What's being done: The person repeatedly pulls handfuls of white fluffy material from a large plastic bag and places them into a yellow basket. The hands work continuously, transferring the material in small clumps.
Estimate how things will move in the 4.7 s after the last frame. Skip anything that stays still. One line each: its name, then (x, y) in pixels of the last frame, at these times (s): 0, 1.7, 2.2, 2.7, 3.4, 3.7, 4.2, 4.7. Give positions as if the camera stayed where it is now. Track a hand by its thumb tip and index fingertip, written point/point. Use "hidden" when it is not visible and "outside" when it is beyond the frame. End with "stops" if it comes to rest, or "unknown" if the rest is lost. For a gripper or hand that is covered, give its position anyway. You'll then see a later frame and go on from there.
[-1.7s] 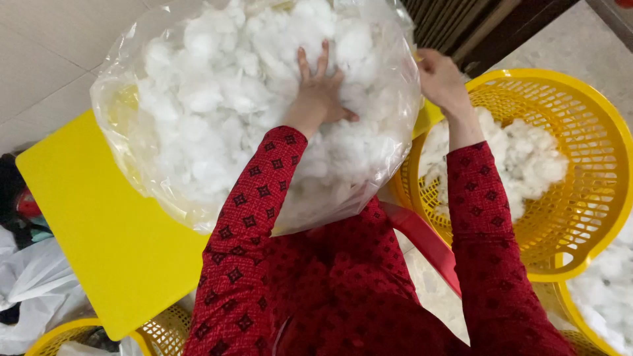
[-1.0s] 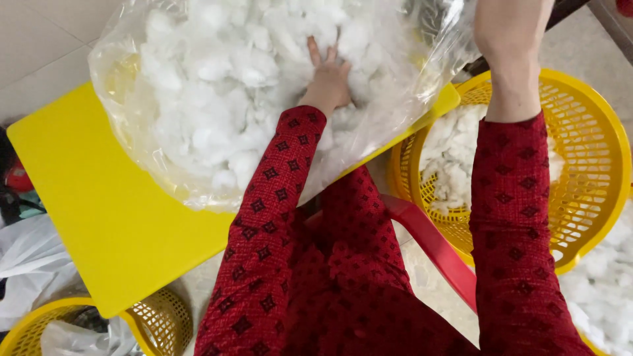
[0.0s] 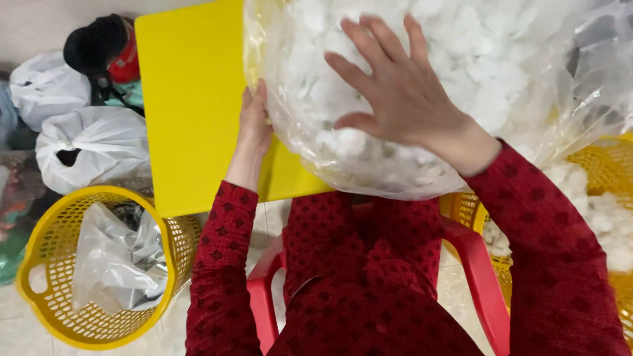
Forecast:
large clear plastic bag of white stuffing: (415, 79) (384, 65) (394, 54) (378, 55) (389, 49) (386, 49) (369, 63) (364, 54)
right hand: (346, 129)/(342, 63) outside outside outside (402, 38)/(393, 6) (418, 37)/(407, 12) outside (425, 104)/(413, 47)

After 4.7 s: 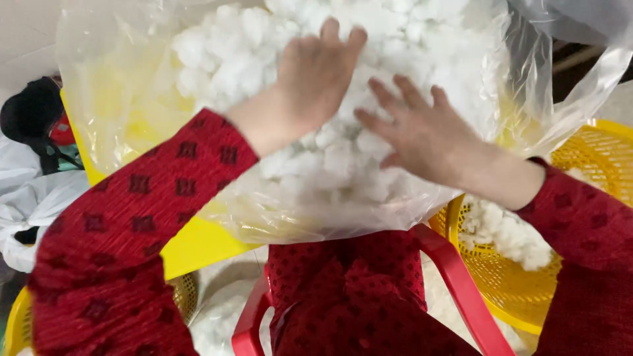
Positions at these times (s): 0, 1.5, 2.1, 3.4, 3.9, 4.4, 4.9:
large clear plastic bag of white stuffing: (312, 114) (313, 105) (337, 109) (328, 112) stops
left hand: (328, 83)/(346, 44) (417, 84)/(430, 59) (388, 74)/(401, 58) (426, 231)/(442, 205) (521, 274)/(536, 275) (516, 263)/(518, 253) (498, 251)/(499, 242)

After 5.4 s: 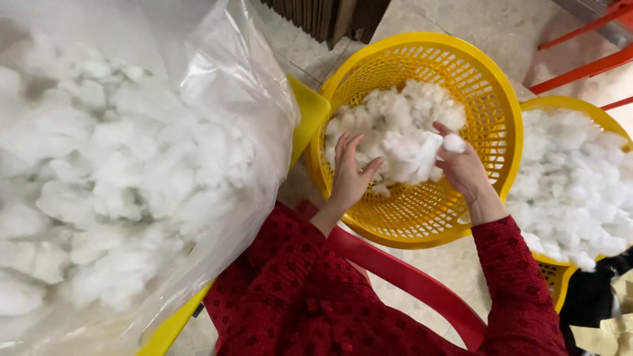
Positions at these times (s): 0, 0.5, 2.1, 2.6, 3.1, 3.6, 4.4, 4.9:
large clear plastic bag of white stuffing: (124, 168) (124, 168) (124, 168) (124, 168) (124, 168) (124, 168) (124, 168) (99, 186)
clump of white stuffing: (417, 153) (419, 167) (162, 130) (130, 169) (29, 199) (66, 179) hidden hidden
left hand: (381, 162)/(362, 138) (423, 188)/(396, 139) outside (129, 239)/(58, 170) outside outside (180, 237)/(182, 241) (200, 272)/(180, 280)
right hand: (436, 151)/(432, 126) (427, 192)/(431, 155) (197, 88)/(184, 86) (134, 123)/(126, 122) (219, 169)/(147, 157) (169, 149)/(141, 138) (250, 166)/(250, 147) (261, 165)/(226, 147)

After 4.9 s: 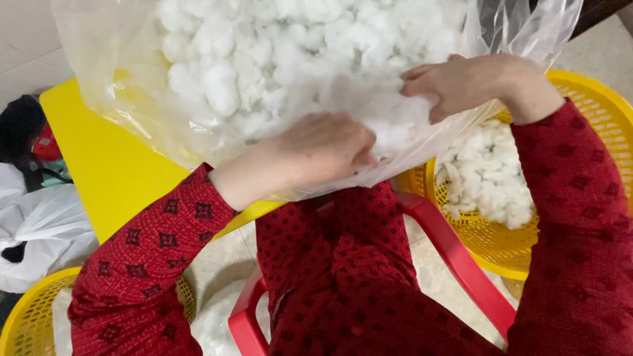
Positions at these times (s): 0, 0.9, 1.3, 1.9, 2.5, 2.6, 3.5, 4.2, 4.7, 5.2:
large clear plastic bag of white stuffing: (302, 74) (290, 72) (311, 70) (307, 76) (318, 76) stops
clump of white stuffing: hidden hidden hidden hidden hidden hidden (449, 151) (526, 162) (540, 134) (286, 83)
left hand: (365, 165)/(340, 166) (329, 125)/(336, 70) (319, 148)/(337, 107) (289, 169)/(305, 148) (332, 119)/(334, 90) (433, 195)/(431, 183) (445, 190)/(454, 183) (477, 187)/(475, 169) (519, 166)/(498, 118) (267, 108)/(256, 84)
right hand: (436, 117)/(407, 93) (423, 59)/(420, 26) (478, 60)/(469, 57) (389, 135)/(364, 105) (425, 127)/(414, 82) (454, 163)/(446, 129) (431, 152)/(439, 140) (559, 167)/(549, 166) (552, 183)/(549, 154) (322, 126)/outside

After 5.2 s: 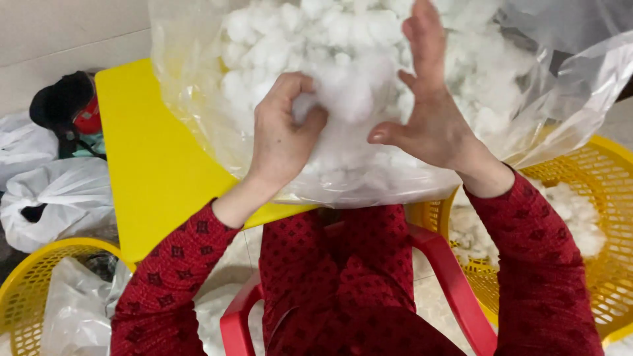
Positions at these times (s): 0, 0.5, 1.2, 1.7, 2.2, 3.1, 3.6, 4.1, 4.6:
clump of white stuffing: (341, 94) (299, 81) (370, 76) (399, 57) hidden hidden hidden hidden hidden
small clump of white stuffing: hidden hidden hidden hidden hidden hidden (464, 223) (467, 210) (509, 200)
left hand: (317, 113)/(314, 89) (292, 77)/(292, 61) (329, 79)/(354, 61) (292, 26)/outside (337, 120)/(327, 53) (537, 243)/(578, 224) (455, 243)/(470, 227) (467, 220)/(476, 202) (465, 196)/(518, 184)
right hand: (368, 141)/(417, 25) (378, 83)/(395, 12) (389, 98)/(392, 64) (407, 79)/(413, 35) (337, 108)/(340, 48) (543, 265)/(537, 218) (461, 242)/(468, 225) (479, 211)/(475, 203) (506, 247)/(558, 204)

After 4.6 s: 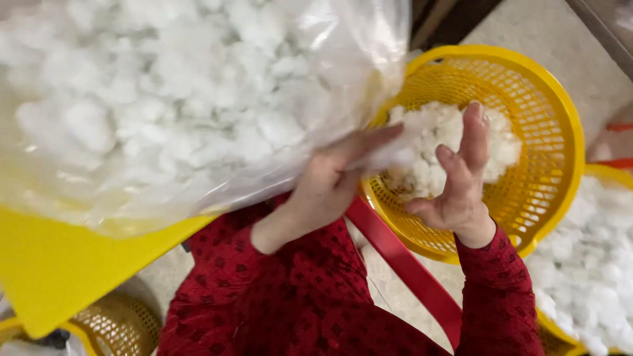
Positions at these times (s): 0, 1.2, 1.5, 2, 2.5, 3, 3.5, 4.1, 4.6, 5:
small clump of white stuffing: hidden hidden (397, 168) (402, 162) (415, 156) hidden hidden hidden hidden hidden
clump of white stuffing: hidden hidden hidden hidden hidden hidden hidden hidden (418, 179) (418, 151)
left hand: (358, 158)/(395, 132) (248, 115)/(215, 62) (395, 203)/(408, 186) (383, 177)/(383, 160) (408, 129)/(432, 124) (211, 79)/(152, 14) (222, 110)/(176, 54) (388, 195)/(394, 163) (395, 195)/(398, 179) (431, 161)/(431, 154)
right hand: (404, 202)/(436, 141) (404, 158)/(385, 113) (394, 183)/(395, 169) (403, 171)/(403, 161) (405, 178)/(417, 143) (205, 96)/(164, 17) (224, 107)/(203, 46) (401, 171)/(398, 155) (409, 189)/(420, 183) (429, 191)/(426, 179)

